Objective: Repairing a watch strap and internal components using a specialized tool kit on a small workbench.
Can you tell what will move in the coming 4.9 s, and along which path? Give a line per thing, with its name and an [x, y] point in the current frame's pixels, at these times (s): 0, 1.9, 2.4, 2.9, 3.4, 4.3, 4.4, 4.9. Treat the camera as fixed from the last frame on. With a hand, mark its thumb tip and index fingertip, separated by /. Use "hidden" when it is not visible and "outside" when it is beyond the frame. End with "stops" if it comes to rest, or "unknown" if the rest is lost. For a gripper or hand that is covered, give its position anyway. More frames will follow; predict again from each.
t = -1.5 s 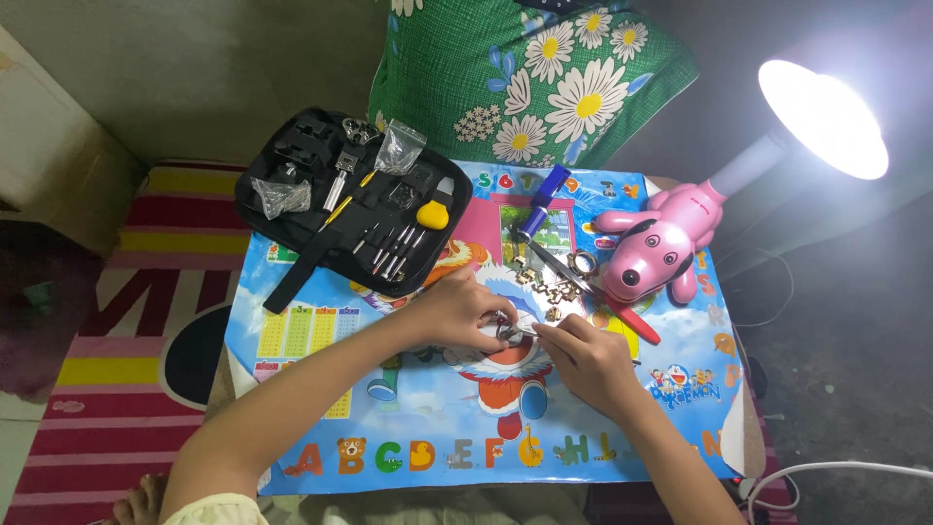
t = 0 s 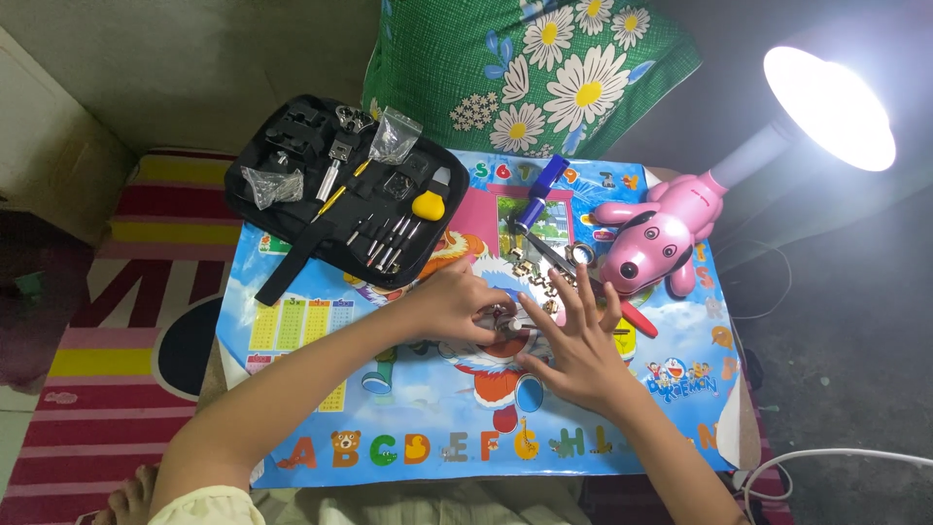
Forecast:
small clear plastic bag of tool tips: [394, 136] [394, 136] [394, 136] [394, 136] [408, 132] [495, 266] [483, 244] [428, 180]
small hammer with black handle: hidden [514, 367] [592, 350] [639, 339] [652, 350] stops
left hand: [505, 343]/[509, 313] [470, 333]/[461, 289] [472, 192]/[446, 224] [394, 170]/[360, 167] [410, 147]/[385, 113] [489, 285]/[488, 241] [481, 263]/[477, 220] [309, 183]/[256, 200]
right hand: [516, 358]/[518, 299] [530, 294]/[509, 243] [474, 363]/[454, 321] [538, 338]/[522, 319] [555, 330]/[548, 315] [500, 287]/[504, 245] [511, 278]/[520, 239] [477, 323]/[485, 291]

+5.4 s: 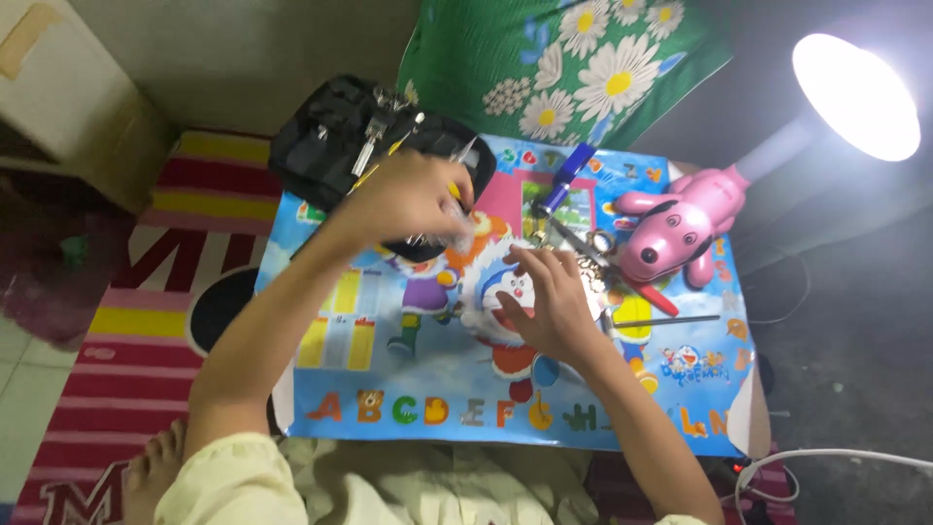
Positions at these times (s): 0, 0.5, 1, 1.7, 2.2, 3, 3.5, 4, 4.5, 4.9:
clear plastic bag for metal pins: [442, 233] [501, 255] [505, 252] [497, 243] [497, 239] [495, 232] [503, 269] [524, 296] [509, 303] [520, 301]
red-handled scissors: [612, 270] [612, 270] [612, 270] [612, 270] [613, 239] stops
left hand: [471, 225]/[465, 204] [493, 259]/[493, 240] [508, 253]/[511, 239] [491, 236]/[482, 233] [490, 240]/[479, 234] [490, 237]/[481, 236] [509, 271]/[500, 263] [523, 297]/[518, 295] [512, 288]/[495, 289] [523, 330]/[510, 329]
right hand: [500, 289]/[506, 249] [496, 280]/[497, 255] [503, 269]/[514, 248] [503, 273]/[488, 248] [529, 246]/[512, 223] [541, 286]/[531, 299] [562, 277]/[567, 295] [520, 298]/[515, 287] [523, 295]/[523, 302] [524, 290]/[519, 283]

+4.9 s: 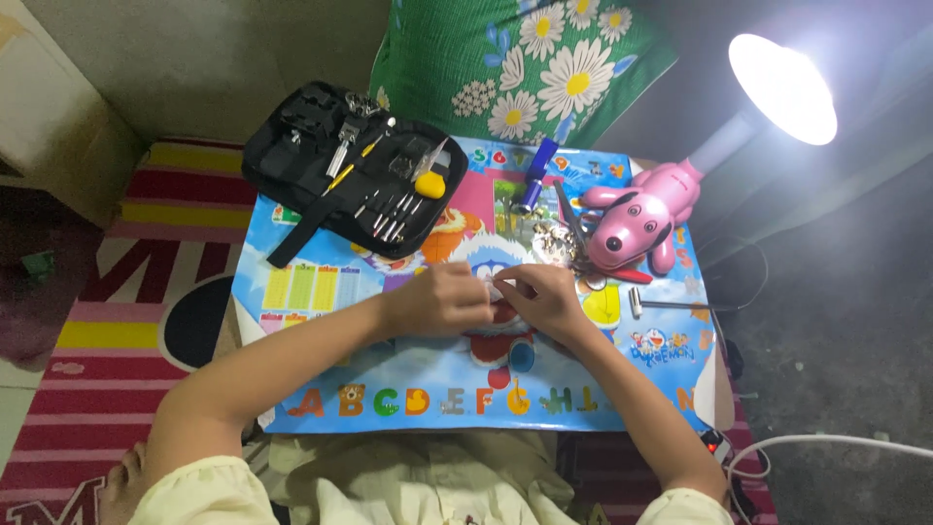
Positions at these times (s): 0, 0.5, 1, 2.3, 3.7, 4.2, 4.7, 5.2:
clear plastic bag for metal pins: [496, 289] [502, 283] [493, 288] [486, 287] [495, 285] [484, 274] [477, 264] [472, 268]
left hand: [500, 317]/[487, 317] [496, 294]/[487, 287] [495, 279]/[490, 277] [488, 277]/[485, 278] [496, 292]/[499, 276] [487, 278]/[494, 257] [478, 252]/[483, 233] [478, 251]/[478, 235]
right hand: [499, 281]/[495, 274] [505, 280]/[504, 279] [492, 278]/[484, 284] [493, 282]/[488, 284] [520, 290]/[513, 271] [493, 300]/[490, 280] [491, 299]/[489, 281] [487, 286]/[489, 282]

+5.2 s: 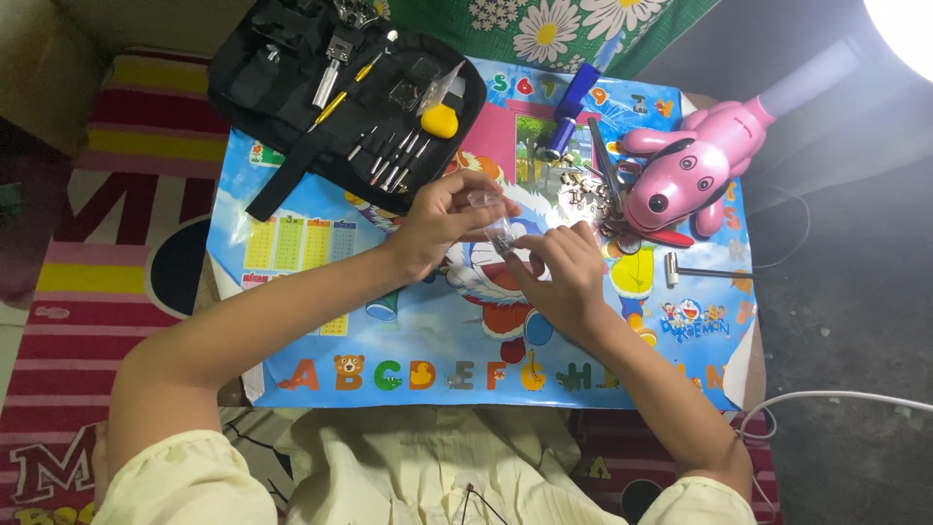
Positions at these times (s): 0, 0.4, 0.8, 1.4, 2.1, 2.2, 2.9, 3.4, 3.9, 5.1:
clear plastic bag for metal pins: [496, 227] [498, 222] [503, 223] [505, 225] [504, 227] [505, 226] [524, 228] [535, 249] [542, 262] [561, 254]
bunch of thin metal pins: hidden hidden hidden hidden hidden hidden hidden hidden [532, 270] [527, 295]
left hand: [504, 208]/[504, 188] [506, 207]/[503, 188] [508, 210]/[506, 189] [511, 209]/[511, 189] [511, 208]/[512, 191] [510, 207]/[510, 190] [517, 224]/[516, 200] [523, 265]/[535, 235] [523, 281]/[537, 255] [518, 287]/[534, 252]
right hand: [511, 248]/[514, 244] [522, 246]/[520, 245] [524, 246]/[525, 245] [523, 248]/[527, 248] [518, 253]/[519, 258] [526, 250]/[524, 254] [567, 226]/[562, 230] [571, 236]/[570, 239] [572, 237]/[573, 241] [595, 224]/[596, 232]

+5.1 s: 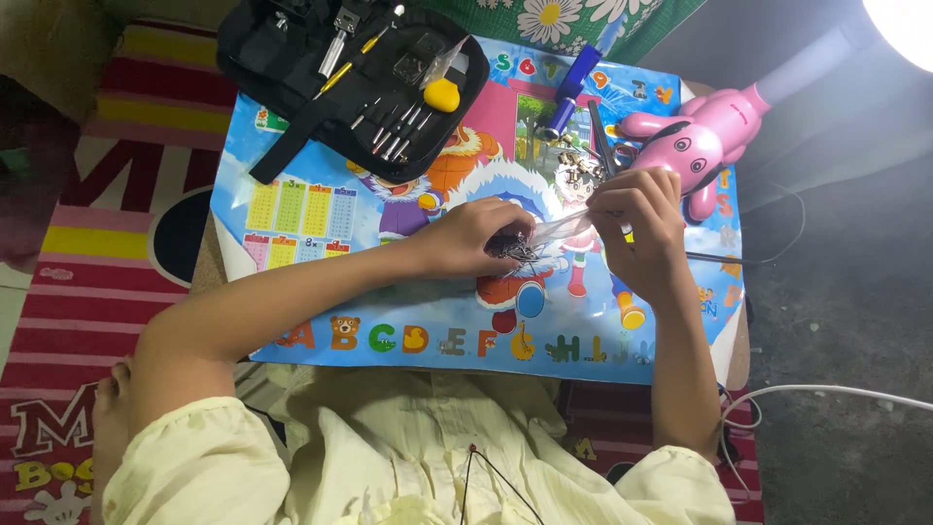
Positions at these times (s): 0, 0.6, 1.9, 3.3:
clear plastic bag for metal pins: [557, 230] [556, 188] [499, 235] [510, 339]
bunch of thin metal pins: [520, 254] [486, 238] stops
left hand: [514, 263]/[531, 230] [515, 232]/[514, 177] [512, 255]/[519, 230] [503, 307]/[504, 310]
right hand: [591, 201]/[591, 209] [564, 180]/[566, 180] [536, 243]/[496, 244] [532, 323]/[531, 330]

